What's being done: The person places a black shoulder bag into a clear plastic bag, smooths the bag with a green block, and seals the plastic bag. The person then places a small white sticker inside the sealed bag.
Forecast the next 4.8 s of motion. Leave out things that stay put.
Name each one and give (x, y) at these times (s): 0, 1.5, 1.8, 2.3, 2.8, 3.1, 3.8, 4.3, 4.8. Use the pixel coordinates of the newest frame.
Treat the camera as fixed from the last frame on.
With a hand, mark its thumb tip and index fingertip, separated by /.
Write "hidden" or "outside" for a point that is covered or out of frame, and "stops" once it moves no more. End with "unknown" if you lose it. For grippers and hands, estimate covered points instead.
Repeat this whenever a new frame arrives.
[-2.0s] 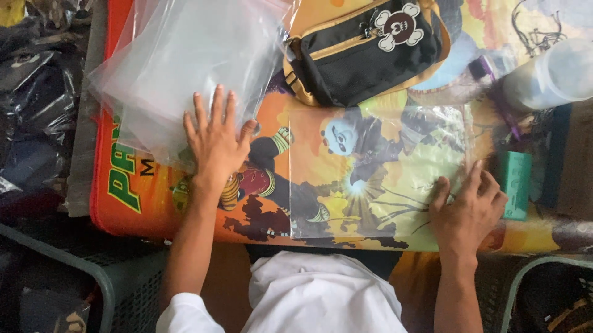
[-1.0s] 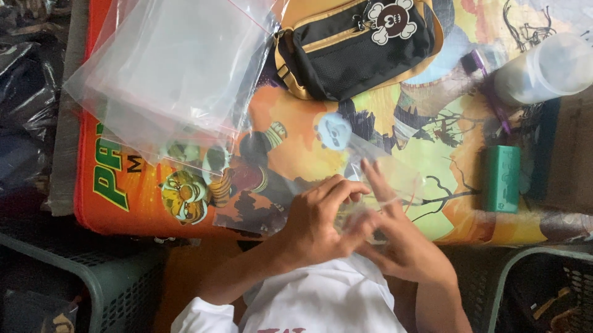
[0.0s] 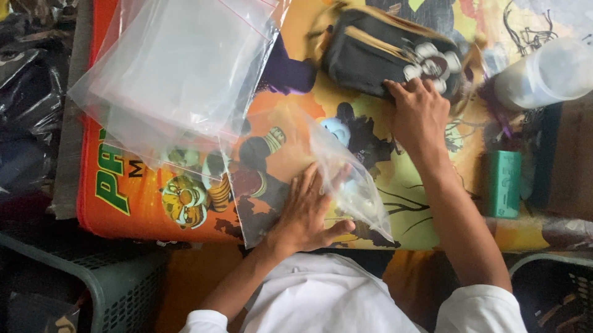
black shoulder bag with tan trim and skull tag: (391, 56) (416, 59) (485, 73) (581, 109) (592, 132) (565, 128) (540, 118) (378, 116) (353, 112)
clear plastic bag: (301, 176) (298, 162) (312, 151) (355, 93) (377, 82) (354, 84) (373, 89) (438, 109) (438, 109)
left hand: (357, 228)/(348, 170) (322, 172)/(326, 174) (363, 143)/(355, 145) (443, 48)/(470, 49) (406, 158)/(397, 166) (376, 162)/(391, 167) (344, 170)/(381, 140) (334, 134)/(328, 132) (323, 145)/(318, 123)
right hand: (397, 97)/(388, 86) (440, 36)/(448, 26) (542, 56)/(552, 51) outside outside outside outside (401, 151)/(403, 146) (423, 120)/(467, 73)

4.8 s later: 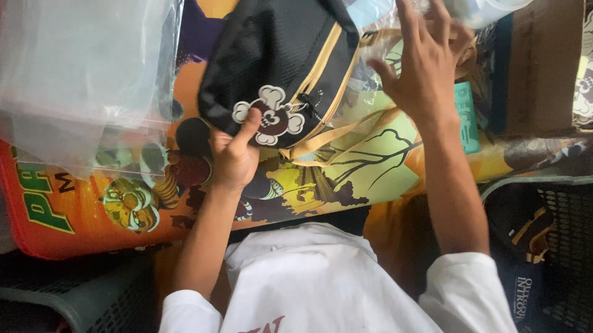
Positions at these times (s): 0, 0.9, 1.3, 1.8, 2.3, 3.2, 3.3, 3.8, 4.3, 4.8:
black shoulder bag with tan trim and skull tag: (280, 69) (205, 58) (258, 60) (290, 82) (295, 79) (298, 79) (298, 79) (299, 76) (313, 67) (340, 60)
left hand: (258, 114)/(249, 89) (191, 98)/(186, 67) (234, 74)/(226, 58) (359, 246)/(348, 128) (289, 186)/(278, 157) (337, 172)/(336, 173) (321, 147)/(328, 150) (306, 110)/(306, 114) (318, 88)/(313, 89) (309, 78)/(307, 90)
right hand: (367, 63)/outside (356, 165)/(365, 113) (410, 170)/(437, 148) (422, 196)/(450, 111) (467, 81)/(505, 44) (320, 186)/(335, 145) (303, 211)/(327, 147) (347, 197)/(327, 179) (347, 206)/(352, 204) (310, 118)/(311, 97)

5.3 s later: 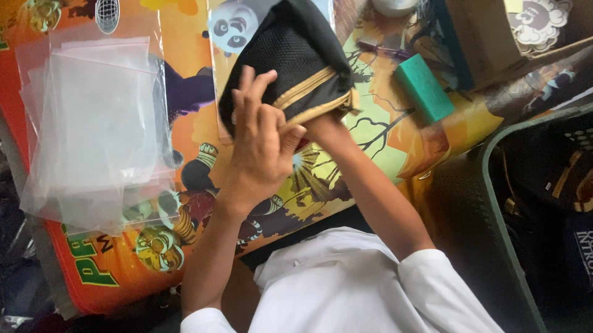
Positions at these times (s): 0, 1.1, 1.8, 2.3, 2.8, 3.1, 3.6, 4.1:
black shoulder bag with tan trim and skull tag: (287, 74) (287, 116) (282, 120) (284, 128) (281, 131) (286, 127) (281, 125) (280, 143)
left hand: (301, 131)/(282, 130) (259, 95)/(248, 114) (250, 96)/(243, 113) (265, 97)/(243, 119) (290, 107)/(261, 124) (312, 150)/(269, 141) (258, 178)/(242, 163) (240, 189)/(244, 186)
right hand: (294, 125)/(292, 121) (292, 178)/(296, 166) (291, 181)/(262, 169) (322, 68)/(319, 61) (302, 124)/(308, 105) (323, 103)/(313, 92) (348, 105)/(333, 94) (335, 161)/(338, 170)

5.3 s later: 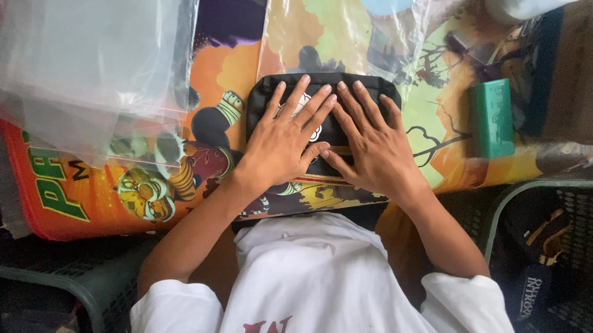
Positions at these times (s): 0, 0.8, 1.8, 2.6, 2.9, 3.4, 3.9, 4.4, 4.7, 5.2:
black shoulder bag with tan trim and skull tag: (324, 125) (320, 185) (320, 190) (355, 147) (355, 145) (359, 136) (370, 130) (362, 126) (366, 129) (364, 119)
clear plastic bag: (343, 32) (343, 56) (343, 46) (342, 55) (343, 53) (337, 58) (322, 53) (321, 48) (320, 52) (311, 52)
left hand: (330, 144)/(335, 97) (316, 125)/(326, 104) (329, 96)/(323, 91) (286, 113)/(285, 110) (286, 114)/(283, 113) (285, 116)/(294, 110) (280, 126)/(295, 113) (276, 125)/(282, 113) (279, 127)/(285, 117) (281, 135)/(288, 123)
right hand: (322, 150)/(329, 96) (348, 221)/(321, 192) (332, 224)/(309, 220) (362, 171)/(341, 162) (358, 197)/(337, 153) (307, 202)/(295, 185) (338, 176)/(333, 150) (311, 188)/(304, 159) (278, 172)/(293, 137) (307, 139)/(305, 128)

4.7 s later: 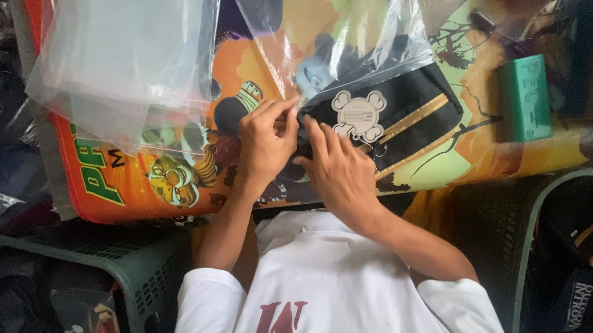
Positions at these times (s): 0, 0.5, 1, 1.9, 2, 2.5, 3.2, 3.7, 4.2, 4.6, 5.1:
black shoulder bag with tan trim and skull tag: (382, 109) (381, 100) (372, 93) (385, 100) (385, 99) (374, 85) (359, 81) (365, 45) (362, 27) (364, 10) outside
clear plastic bag: (334, 32) (325, 32) (316, 38) (315, 46) (315, 44) (318, 32) (338, 1) outside outside outside outside
left hand: (294, 110)/(300, 100) (296, 117)/(302, 105) (299, 122)/(301, 111) (310, 106)/(310, 90) (311, 105)/(306, 87) (317, 96)/(315, 112) (318, 92)/(307, 69) (329, 52)/(313, 43) (300, 30)/(284, 53) (316, 96)/outside (311, 51)/(297, 34)
right hand: (294, 156)/(308, 120) (322, 123)/(321, 111) (330, 128)/(365, 88) (354, 210)/(348, 143) (362, 195)/(350, 143) (352, 150)/(334, 130) (417, 87)/(439, 21) (427, 58)/(443, 57) (407, 88)/(425, 39) (417, 49)/(440, 14) (429, 53)/(435, 44)

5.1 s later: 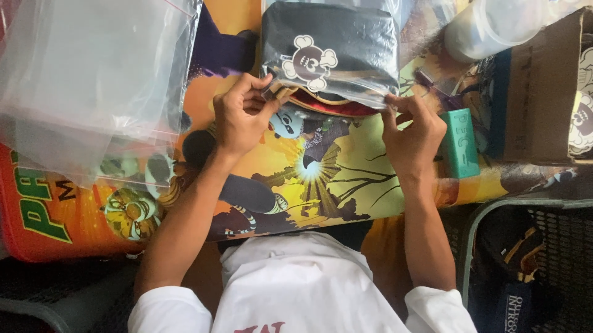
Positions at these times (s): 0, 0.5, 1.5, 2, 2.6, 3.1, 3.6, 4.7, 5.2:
black shoulder bag with tan trim and skull tag: (330, 57) (329, 42) outside outside outside outside outside stops
clear plastic bag: (332, 32) (331, 28) (331, 14) (342, 3) (335, 36) (346, 34) (332, 36) stops
translucent plastic cup of stickers: (491, 26) (491, 26) (491, 26) (491, 26) (491, 26) (491, 26) (491, 26) (468, 69) (472, 85)
left hand: (282, 96)/(270, 81) (274, 102)/(264, 88) (268, 99)/(271, 98) (268, 93)/(268, 89) (275, 97)/(264, 67) outside outside (489, 91)/(523, 23) (491, 103)/(520, 38)
right hand: (384, 104)/(388, 98) (313, 145)/(320, 128) (301, 23)/outside (288, 17)/outside (295, 26)/outside (335, 23)/(339, 14) outside (508, 77)/(518, 50) (492, 70)/(498, 74)

